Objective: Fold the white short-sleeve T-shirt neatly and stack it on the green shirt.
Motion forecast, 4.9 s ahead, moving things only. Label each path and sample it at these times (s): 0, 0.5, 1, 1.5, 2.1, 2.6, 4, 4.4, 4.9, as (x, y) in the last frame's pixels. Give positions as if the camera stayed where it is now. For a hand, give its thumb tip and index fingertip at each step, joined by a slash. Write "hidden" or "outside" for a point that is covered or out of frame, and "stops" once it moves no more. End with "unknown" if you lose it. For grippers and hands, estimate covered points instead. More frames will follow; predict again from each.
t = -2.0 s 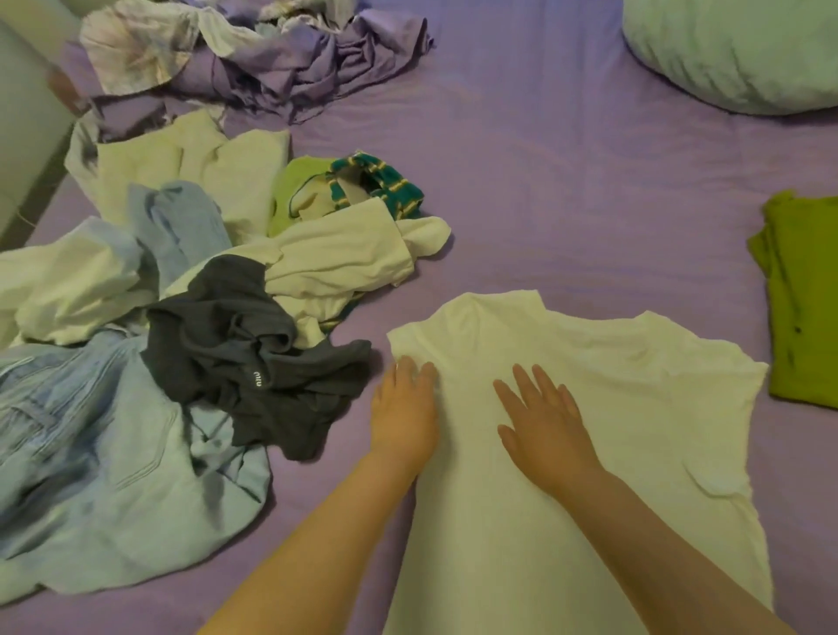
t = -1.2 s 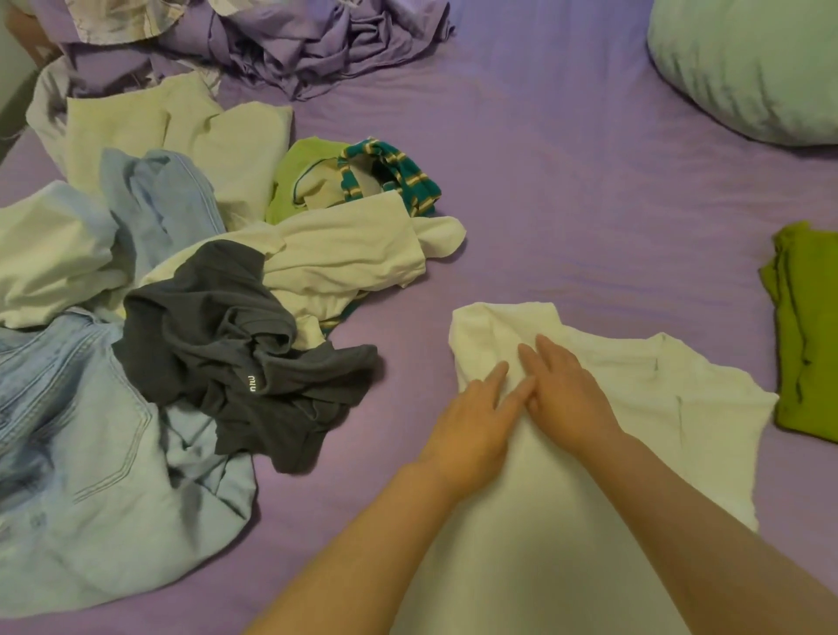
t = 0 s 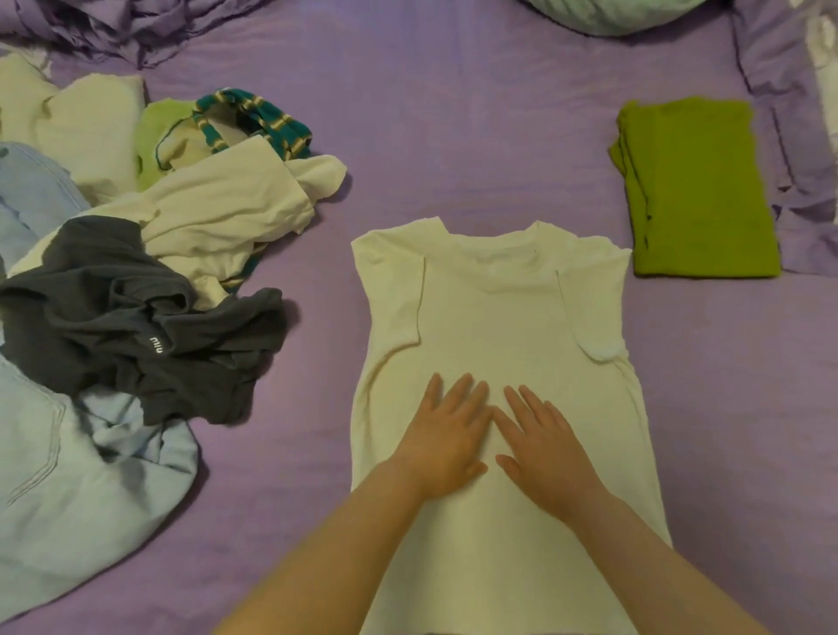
white short-sleeve T-shirt: (498, 426) (504, 419) (501, 420) (501, 373) (500, 344) (497, 327) (477, 322) (481, 315) (443, 308)
left hand: (487, 455)/(492, 393) (496, 614)/(496, 605) (503, 601)/(499, 589) (504, 457)/(482, 435) (420, 300)/(435, 305) (429, 214)/(417, 210) (603, 363)/(594, 302) (667, 377)/(650, 345) (532, 300)/(501, 314)
right hand: (503, 464)/(502, 414) (555, 625)/(538, 596) (559, 629)/(551, 617) (535, 439)/(551, 435) (574, 295)/(564, 291) (555, 220)/(553, 227) (614, 288)/(629, 245) (605, 261)/(613, 220) (506, 231)/(480, 218)

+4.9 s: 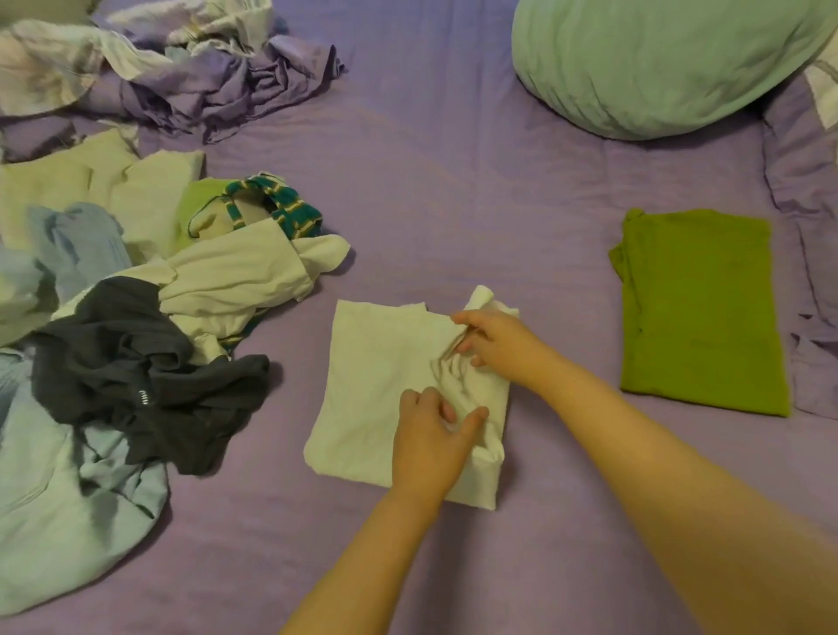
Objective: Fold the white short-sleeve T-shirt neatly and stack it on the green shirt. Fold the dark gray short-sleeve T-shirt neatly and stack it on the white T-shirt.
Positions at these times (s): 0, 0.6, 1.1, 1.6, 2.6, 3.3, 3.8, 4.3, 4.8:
white short-sleeve T-shirt: (412, 393) (407, 395) (392, 395) (397, 395) (483, 346) (721, 300) (692, 312) (709, 298) (709, 298)
left hand: (484, 409)/(451, 419) (391, 427)/(365, 377) (330, 425)/(322, 383) (352, 376)/(332, 380) (450, 307)/(449, 306) (705, 285)/(686, 247) (702, 324)/(677, 272) (543, 281)/(541, 242) (266, 283)/(265, 247)
right hand: (471, 335)/(451, 316) (411, 342)/(390, 333) (347, 328)/(336, 314) (434, 384)/(473, 369) (535, 324)/(533, 293) (788, 273)/(782, 247) (720, 304)/(748, 286) (626, 263)/(628, 238) (348, 264)/(346, 241)

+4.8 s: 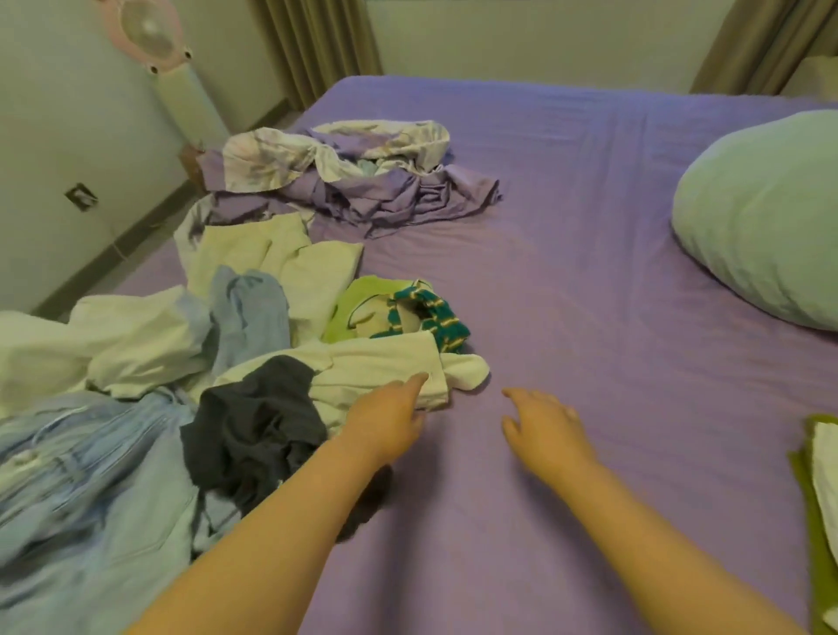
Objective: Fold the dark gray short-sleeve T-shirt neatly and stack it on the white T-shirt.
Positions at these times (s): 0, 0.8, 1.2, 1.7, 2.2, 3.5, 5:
dark gray short-sleeve T-shirt: (262, 432) (319, 464) (379, 425) outside hidden hidden hidden
left hand: (424, 406)/(426, 366) (249, 417)/(253, 420) (248, 321)/(267, 323) unknown
right hand: (507, 407)/(504, 378) (344, 435)/(336, 434) (393, 293)/(386, 335) unknown

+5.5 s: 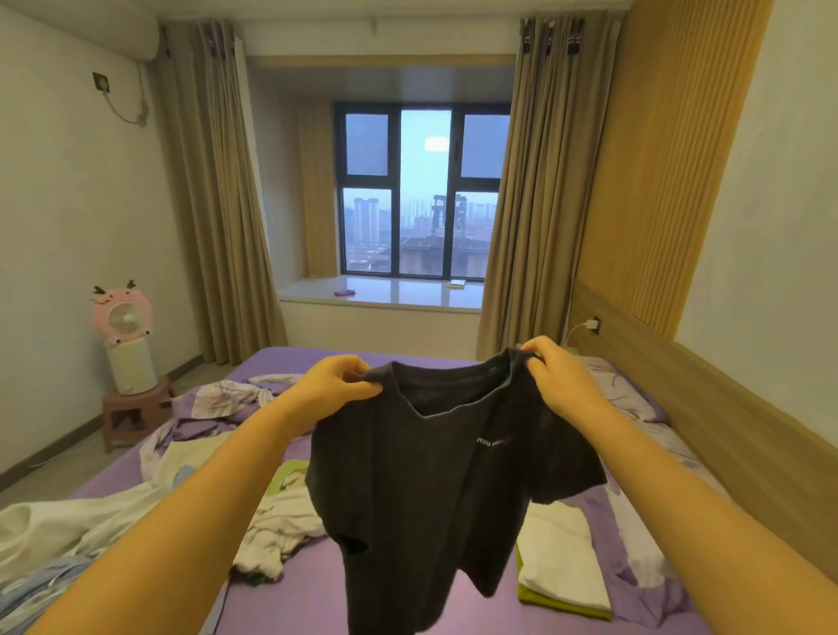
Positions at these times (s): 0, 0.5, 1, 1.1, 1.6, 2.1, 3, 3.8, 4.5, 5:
dark gray short-sleeve T-shirt: (439, 478) (387, 523) (331, 571) (325, 573) outside (328, 564) outside outside outside outside
left hand: (380, 382)/(377, 381) (319, 380)/(324, 380) (262, 389)/(280, 383) (260, 401)/(274, 387) (239, 439)/(236, 436) (219, 401)/(236, 400) (288, 494)/(282, 491) (352, 548)/(344, 554) (371, 552)/(368, 540) outside/(426, 604)
right hand: (526, 353)/(518, 353) (486, 371)/(495, 375) (452, 415)/(459, 402) (446, 424)/(459, 414) (419, 489)/(440, 491) (415, 486)/(434, 498) (448, 521)/(468, 536) (449, 567)/(454, 576) (450, 570)/(453, 556) (453, 607)/(452, 587)

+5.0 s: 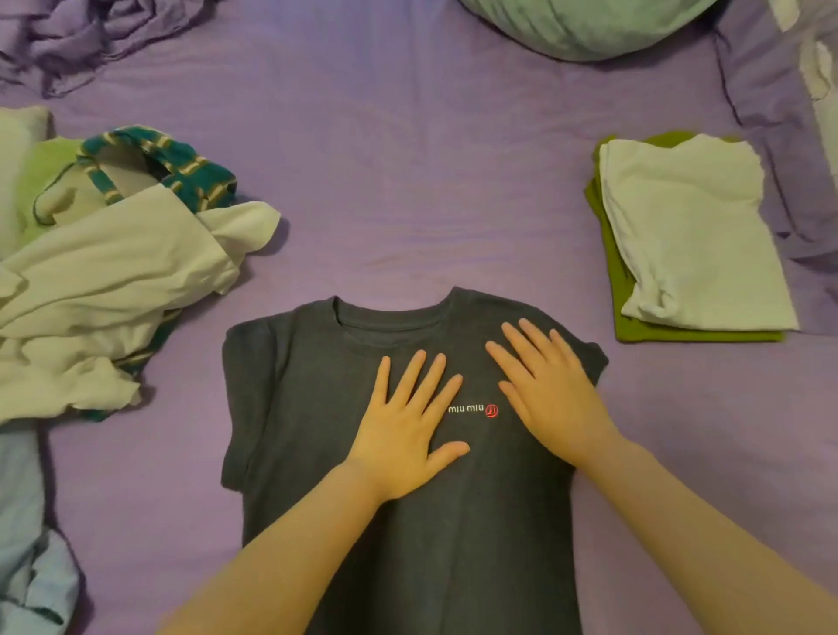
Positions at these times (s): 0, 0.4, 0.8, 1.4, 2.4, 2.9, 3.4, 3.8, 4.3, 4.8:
dark gray short-sleeve T-shirt: (409, 471) (401, 465) (408, 470) (412, 480) (410, 480) (396, 486) (393, 486) (393, 494) (403, 496) (407, 497)
left hand: (463, 440)/(450, 377) (539, 428)/(525, 379) (577, 432)/(540, 345) (452, 444)/(436, 382) (252, 346)/(237, 284) (243, 365)/(230, 363) (242, 396)/(231, 367) (273, 428)/(268, 384) (242, 416)/(247, 387) (299, 393)/(278, 364)
right hand: (505, 380)/(498, 344) (568, 373)/(585, 361) (572, 375)/(602, 338) (485, 396)/(509, 351) (284, 434)/(289, 381) (277, 413)/(281, 360) (236, 437)/(276, 369) (242, 437)/(290, 378) (296, 439)/(315, 371) (383, 465)/(384, 411)

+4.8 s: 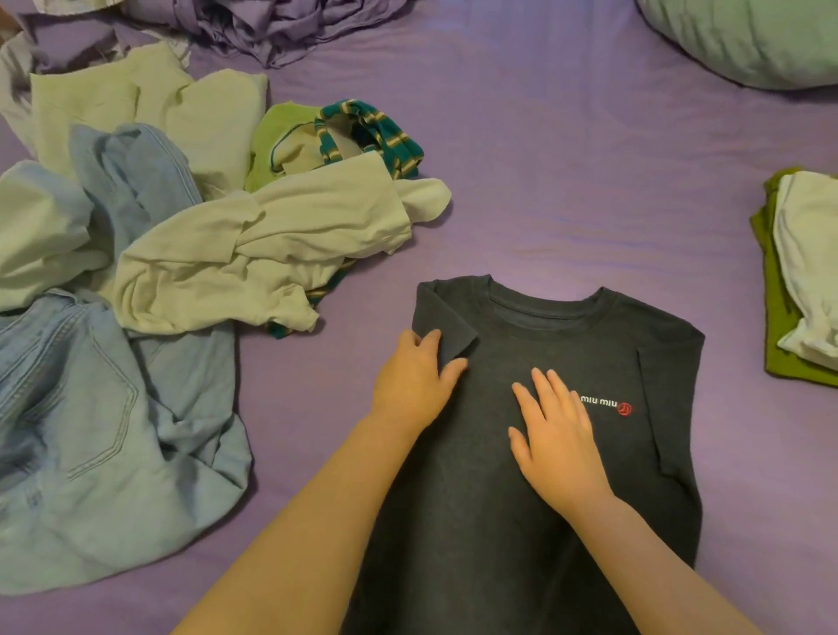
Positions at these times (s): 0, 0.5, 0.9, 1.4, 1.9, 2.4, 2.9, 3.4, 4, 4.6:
dark gray short-sleeve T-shirt: (537, 465) (549, 466) (548, 492) (541, 502) (528, 542) (532, 554) (533, 564) (537, 564) (532, 550) (539, 542)
left hand: (457, 351)/(435, 323) (477, 375)/(456, 322) (421, 446)/(394, 401) (401, 452)/(396, 454) (387, 510)/(374, 520) (387, 605)/(378, 576) outside outside/(552, 620) outside/(611, 561) outside/(569, 622)
right hand: (511, 433)/(517, 386) (501, 427)/(512, 391) (504, 509)/(506, 460) (507, 558)/(497, 517) outside/(481, 575) outside outside outside (684, 570)/(681, 508) outside/(593, 618)

